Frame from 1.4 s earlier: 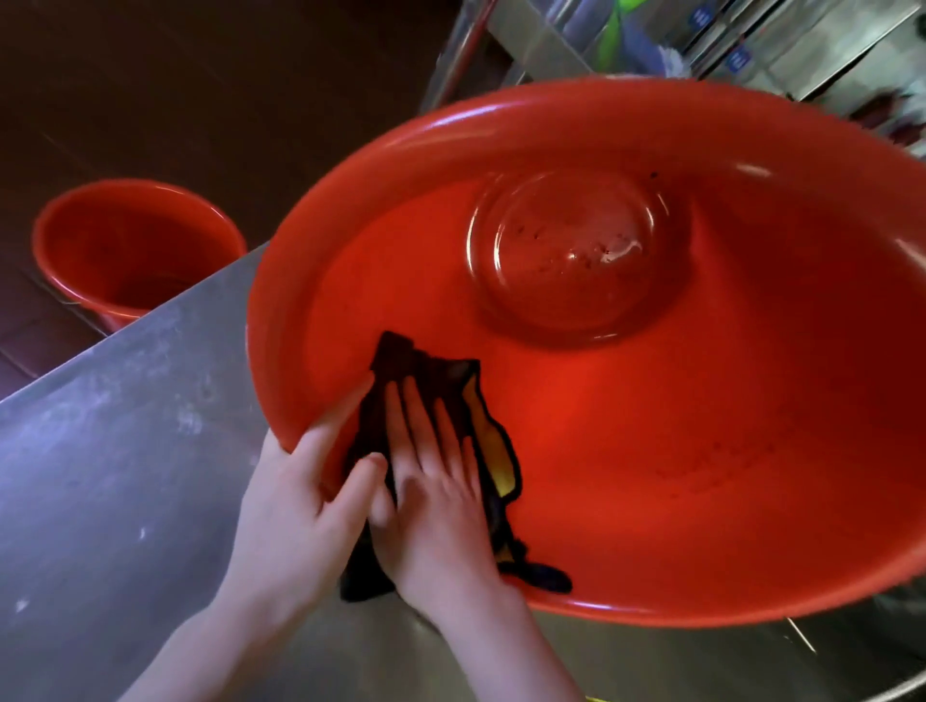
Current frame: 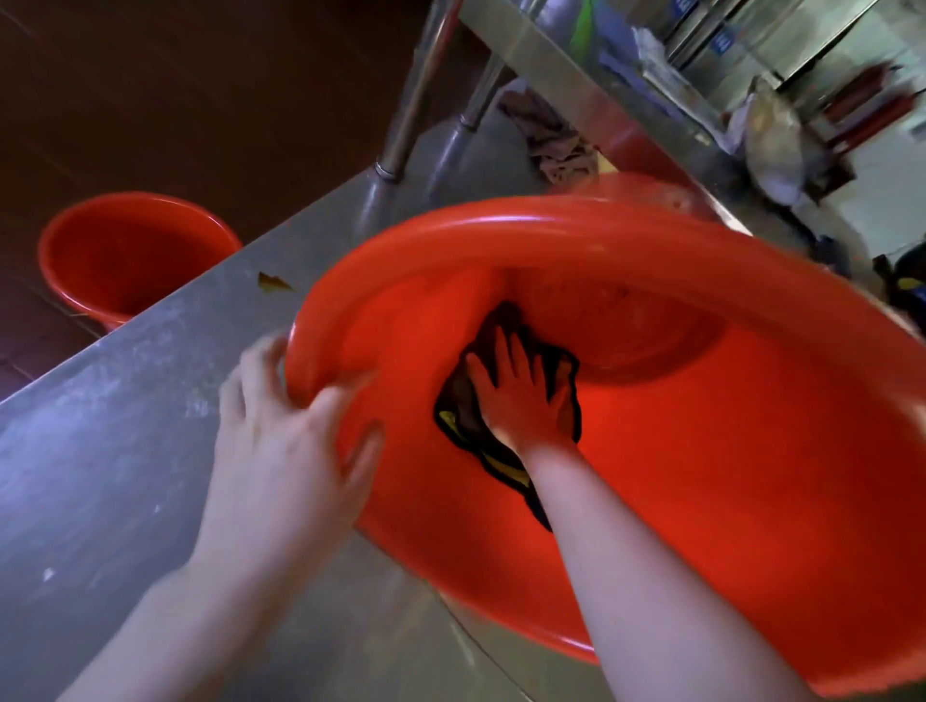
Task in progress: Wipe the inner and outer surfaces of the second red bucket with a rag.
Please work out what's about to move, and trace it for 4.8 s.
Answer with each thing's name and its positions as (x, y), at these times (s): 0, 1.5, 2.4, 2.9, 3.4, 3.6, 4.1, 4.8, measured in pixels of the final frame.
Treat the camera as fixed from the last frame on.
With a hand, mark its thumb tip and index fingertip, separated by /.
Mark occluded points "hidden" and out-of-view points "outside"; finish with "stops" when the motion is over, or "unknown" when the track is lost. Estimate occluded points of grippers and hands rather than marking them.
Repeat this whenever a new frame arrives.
red plastic bucket with wire handle: (622, 412) (675, 341) (763, 340) (668, 346) (761, 296) (721, 253) (639, 281) (583, 255)
dark gray and yellow rag: (506, 405) (500, 417) (490, 424) (476, 382) (433, 387) (448, 347) (432, 391) (377, 350)
left hand: (376, 423)/(368, 363) (414, 513)/(433, 388) (491, 427)/(476, 336) (467, 478)/(437, 401) (501, 319)/(469, 263) (481, 353)/(424, 233) (356, 129)/(442, 5) (260, 271)/(287, 128)
right hand: (470, 362)/(501, 330) (457, 380)/(477, 343) (439, 418)/(456, 337) (432, 353)/(460, 311) (372, 385)/(390, 269) (391, 308)/(423, 249) (396, 419)/(379, 319) (313, 328)/(350, 260)

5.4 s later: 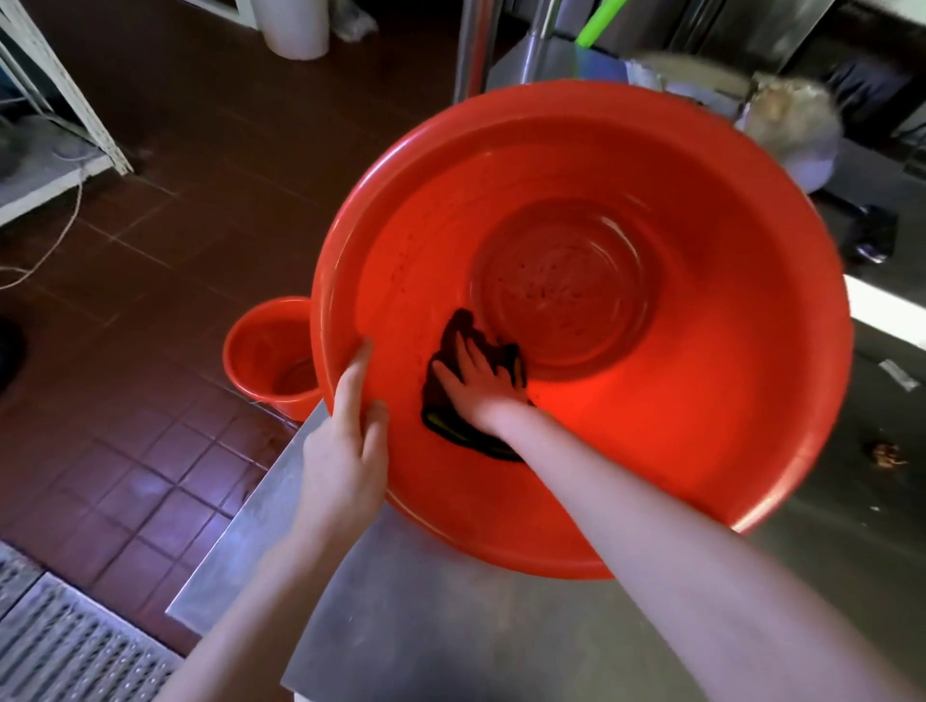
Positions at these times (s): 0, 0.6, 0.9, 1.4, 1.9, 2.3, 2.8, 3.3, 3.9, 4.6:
red plastic bucket with wire handle: (576, 326) (577, 321) (592, 334) (629, 339) (617, 377) (651, 374) (673, 366) (621, 363) (595, 329) (536, 289)
dark gray and yellow rag: (472, 391) (480, 370) (448, 414) (512, 398) (528, 413) (521, 418) (490, 418) (519, 406) (495, 388) (458, 376)
left hand: (375, 400)/(372, 338) (379, 408)/(369, 355) (403, 414)/(396, 368) (452, 437)/(417, 361) (403, 409)/(409, 342) (443, 447)/(451, 398) (466, 435)/(460, 381) (406, 347)/(417, 271) (385, 396)/(397, 324) (365, 387)/(350, 309)
right hand: (431, 366)/(456, 335) (450, 344)/(471, 325) (398, 424)/(422, 356) (478, 374)/(490, 353) (483, 402)/(498, 365) (487, 397)/(503, 359) (447, 415)/(480, 349) (479, 393)/(493, 360) (468, 381)/(474, 356) (430, 355)/(444, 336)

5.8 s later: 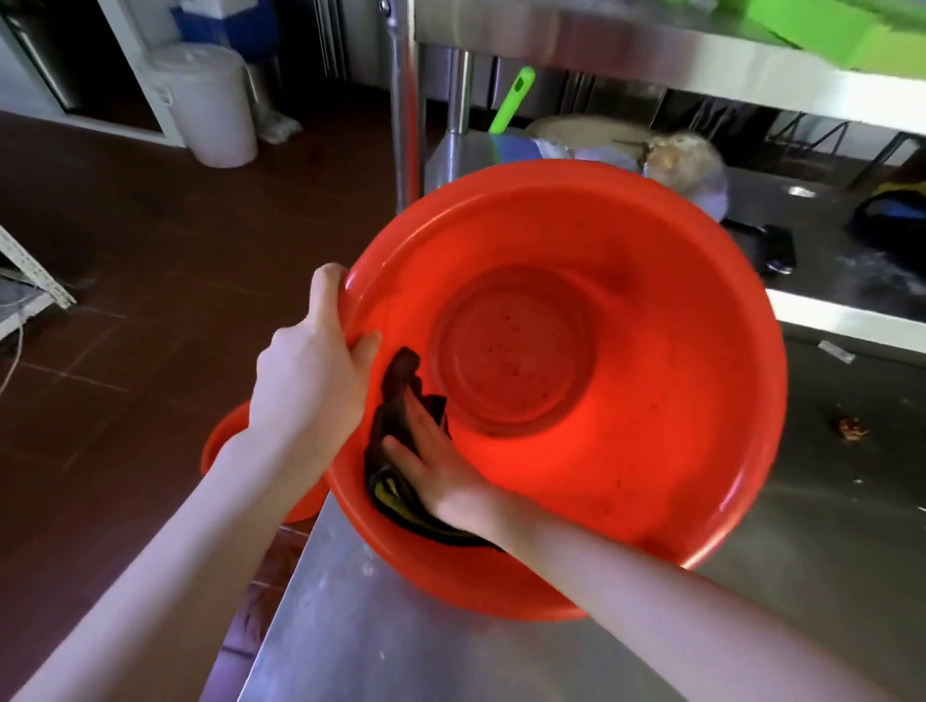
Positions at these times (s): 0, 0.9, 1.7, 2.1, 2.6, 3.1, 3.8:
red plastic bucket with wire handle: (550, 384) (593, 373) (534, 333) (556, 334) (563, 345) (563, 345) (598, 360)
dark gray and yellow rag: (412, 463) (506, 386) (465, 380) (464, 326) (528, 403) (461, 426) (460, 417)
left hand: (369, 320)/(339, 267) (415, 341)/(385, 233) (378, 297)/(375, 184) (392, 303)/(394, 188) (404, 307)/(404, 189) (397, 326)/(393, 208) (427, 335)/(441, 215)
right hand: (382, 442)/(396, 388) (510, 344)/(492, 336) (480, 441)/(455, 398) (466, 348)/(444, 319) (529, 418)/(514, 414) (457, 435)/(449, 421) (444, 407)/(436, 417)

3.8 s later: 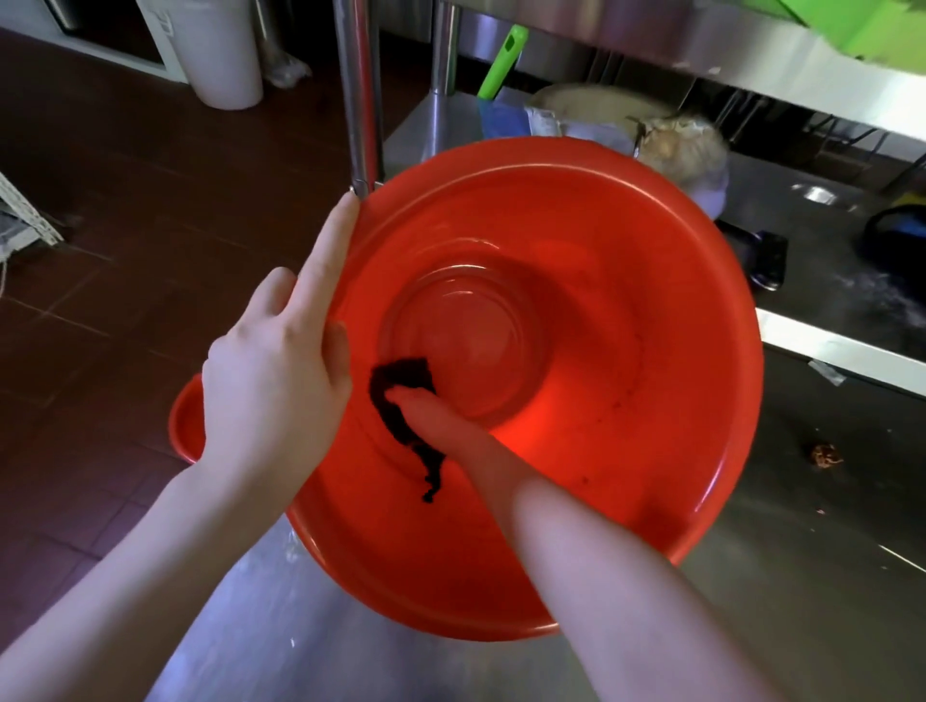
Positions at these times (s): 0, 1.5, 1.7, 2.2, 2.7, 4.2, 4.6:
red plastic bucket with wire handle: (514, 379) (494, 356) (489, 355) (460, 362) (414, 365) (410, 649) (430, 661)
dark gray and yellow rag: (405, 408) (461, 288) (403, 350) (518, 345) (394, 431) (619, 648) outside
left hand: (325, 331)/(332, 197) (308, 315)/(303, 177) (308, 310)/(299, 176) (282, 313)/(261, 182) (227, 332)/(169, 198) (191, 635)/(212, 573) (158, 622)/(198, 639)
right hand: (386, 396)/(381, 405) (424, 332)/(424, 292) (396, 401)/(384, 368) (514, 370)/(499, 337) (409, 443)/(401, 417) (627, 675)/(624, 589) outside/(195, 668)

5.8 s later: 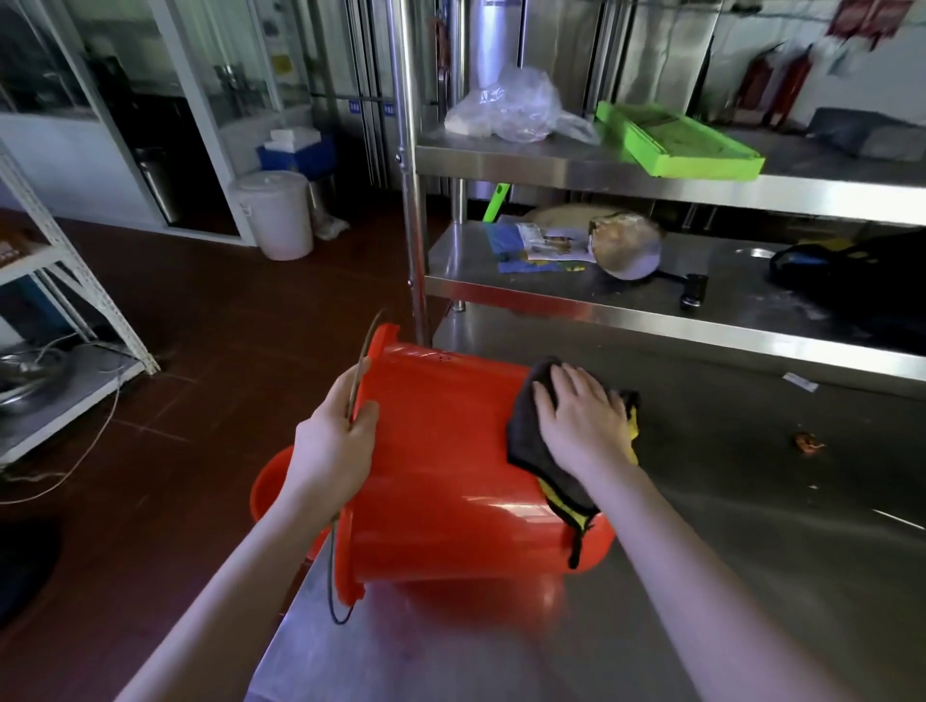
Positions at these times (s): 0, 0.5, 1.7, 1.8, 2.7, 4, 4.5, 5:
red plastic bucket with wire handle: (470, 466) (470, 472) (488, 453) (489, 462) (514, 436) (486, 454) (491, 448) (491, 430)
dark gray and yellow rag: (567, 441) (566, 445) (442, 433) (441, 448) (480, 424) (560, 426) (592, 435) (456, 418)
left hand: (370, 397)/(375, 352) (356, 424)/(365, 378) (370, 422)/(334, 366) (382, 354)/(337, 306) (399, 409)/(400, 367) (397, 361)/(395, 327) (379, 402)/(385, 360) (390, 425)/(394, 390)
right hand: (540, 387)/(556, 368) (535, 398)/(548, 375) (388, 403)/(398, 361) (380, 431)/(390, 380) (439, 399)/(451, 357) (518, 360)/(528, 350) (562, 374)/(571, 368) (399, 394)/(400, 352)

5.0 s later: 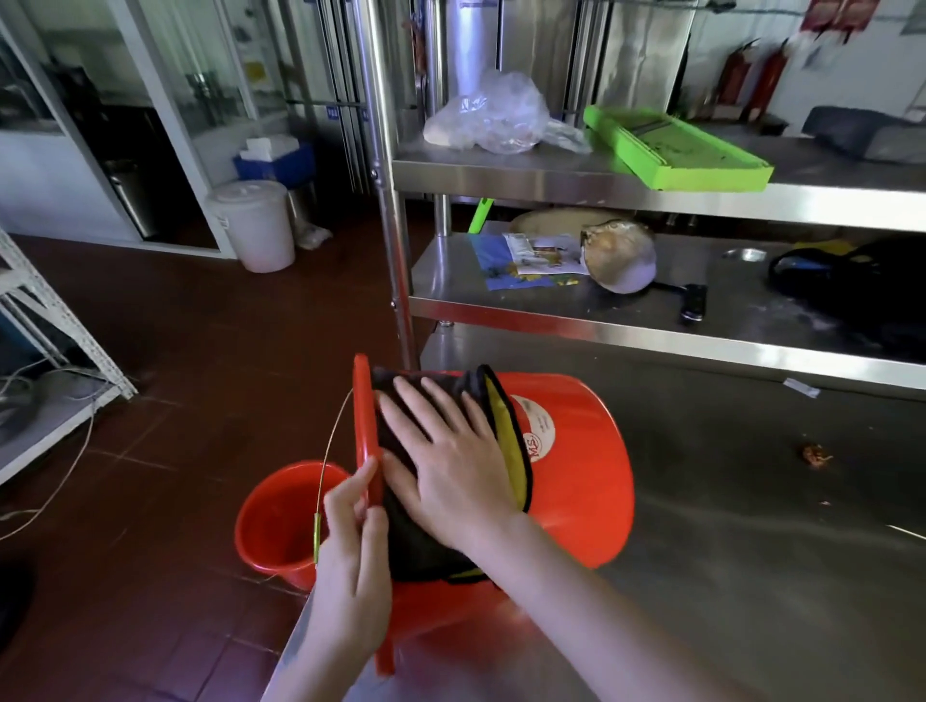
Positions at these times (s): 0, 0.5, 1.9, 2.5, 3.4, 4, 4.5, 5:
red plastic bucket with wire handle: (489, 492) (497, 501) (492, 512) (492, 534) (498, 510) (483, 514) (486, 547) (484, 569)
dark gray and yellow rag: (449, 470) (588, 465) (599, 466) (445, 512) (519, 469) (430, 457) (438, 541) (561, 492)
left hand: (372, 493)/(376, 450) (386, 410)/(372, 366) (354, 506)/(356, 444) (384, 368)/(345, 339) (369, 457)/(362, 416) (336, 495)/(334, 443) (378, 374)/(368, 379) (344, 517)/(337, 460)
right hand: (383, 449)/(383, 396) (556, 417)/(570, 385) (570, 396)/(574, 394) (369, 489)/(384, 425) (467, 421)/(476, 381) (363, 427)/(380, 380) (356, 536)/(365, 469) (492, 425)/(500, 403)

